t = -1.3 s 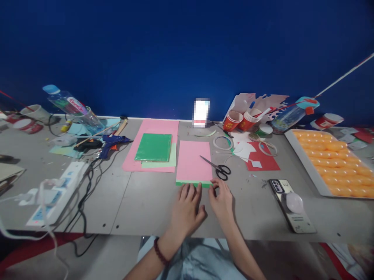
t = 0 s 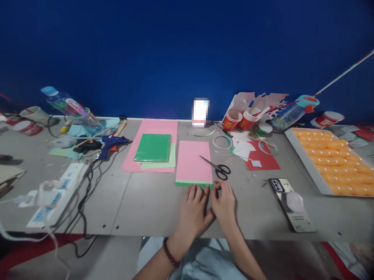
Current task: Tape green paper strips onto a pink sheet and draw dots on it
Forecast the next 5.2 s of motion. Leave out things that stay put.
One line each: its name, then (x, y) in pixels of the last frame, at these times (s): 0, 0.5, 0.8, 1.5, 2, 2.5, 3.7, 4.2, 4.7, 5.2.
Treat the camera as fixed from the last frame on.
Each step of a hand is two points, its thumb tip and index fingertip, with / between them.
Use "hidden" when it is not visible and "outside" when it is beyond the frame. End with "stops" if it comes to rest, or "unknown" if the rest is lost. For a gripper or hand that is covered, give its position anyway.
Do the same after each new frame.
pink sheet with green strip edge: (194, 163) (194, 163) (194, 162) (194, 162) (193, 162) (194, 161) (200, 176) (207, 212) (195, 218) (200, 207)
black-handled scissors: (217, 168) (217, 168) (217, 168) (217, 168) (217, 168) (217, 168) (225, 168) (235, 168) (237, 171) (242, 183)
left hand: (198, 211)/(198, 189) (204, 212)/(202, 189) (198, 212)/(197, 190) (176, 208)/(178, 190) (171, 204)/(172, 186) (162, 201)/(164, 184) (186, 217)/(183, 195) (177, 250)/(186, 238) (168, 201)/(175, 200) (178, 182)/(183, 169)
right hand: (206, 190)/(203, 186) (213, 194)/(206, 187) (209, 195)/(201, 186) (198, 202)/(193, 189) (199, 201)/(193, 189) (199, 201)/(193, 189) (218, 175)/(213, 169) (226, 174)/(223, 171) (221, 171)/(220, 168) (195, 173)/(196, 176)

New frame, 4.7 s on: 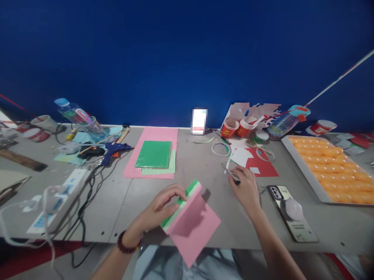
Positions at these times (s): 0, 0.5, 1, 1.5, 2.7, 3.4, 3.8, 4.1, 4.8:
pink sheet with green strip edge: (193, 224) (198, 213) (199, 198) (204, 184) (202, 186) (200, 188) stops
light green paper strip: (203, 142) (203, 142) (203, 142) (203, 142) (203, 142) (196, 172) (191, 177) (190, 179) (178, 167)
thin white tape roll: (220, 149) (220, 149) (220, 149) (220, 149) (220, 149) (220, 149) (220, 149) (219, 148) (195, 164)
left hand: (167, 207)/(174, 206) (177, 188)/(181, 175) (172, 170)/(172, 169) (175, 169)/(180, 163) (183, 179)/(179, 166) (185, 174)/(188, 172) (184, 173)/(184, 173) (183, 174)/(179, 179) (178, 176)/(176, 171)
right hand: (220, 177)/(218, 175) (194, 180)/(195, 182) (194, 164)/(196, 170) (197, 156)/(198, 160) (195, 152)/(192, 149) (187, 172)/(186, 172) (204, 164)/(201, 162) (211, 157)/(208, 159) (192, 180)/(187, 179)

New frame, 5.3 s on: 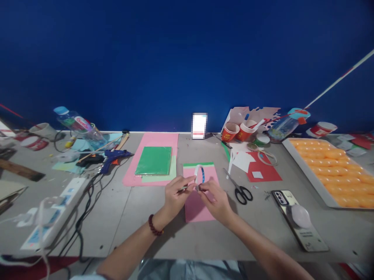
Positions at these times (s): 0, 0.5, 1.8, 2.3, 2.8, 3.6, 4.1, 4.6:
light green paper strip: (183, 188) (182, 184) (187, 191) (187, 186) (184, 175) (190, 187) (197, 191) (199, 181)
thin white tape roll: (199, 177) (200, 177) (204, 179) (204, 187) (207, 186) (211, 177) (208, 182) (211, 181)
left hand: (184, 188)/(185, 182) (184, 187)/(183, 185) (185, 189)/(186, 191) (185, 186)/(187, 179) (182, 176)/(177, 161) (177, 173)/(182, 175) (185, 177)/(191, 180) (194, 183)/(192, 179)
right hand: (190, 194)/(187, 194) (191, 194)/(188, 194) (195, 189)/(193, 182) (193, 190)/(192, 191) (200, 184)/(200, 187) (197, 188)/(200, 182) (190, 196)/(194, 184) (195, 190)/(201, 181)

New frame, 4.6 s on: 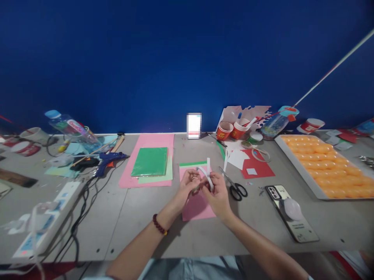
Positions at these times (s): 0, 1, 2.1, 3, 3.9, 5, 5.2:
thin white tape roll: (205, 178) (210, 174) (196, 186) stops
left hand: (189, 181)/(187, 178) (184, 175)/(182, 176) (177, 174)/(176, 173) (182, 176)/(180, 176) stops
right hand: (191, 188)/(196, 180) (200, 183)/(203, 179) (190, 192)/(189, 193) (191, 189)/(190, 190) stops

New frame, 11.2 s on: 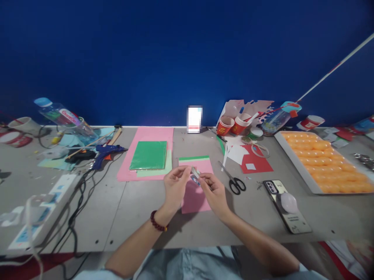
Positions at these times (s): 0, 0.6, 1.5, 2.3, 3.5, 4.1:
left hand: (180, 170)/(181, 172) (177, 167)/(178, 169) (175, 164)/(176, 165) (182, 169)/(181, 170) (185, 172)/(185, 179) (184, 171)/(183, 178)

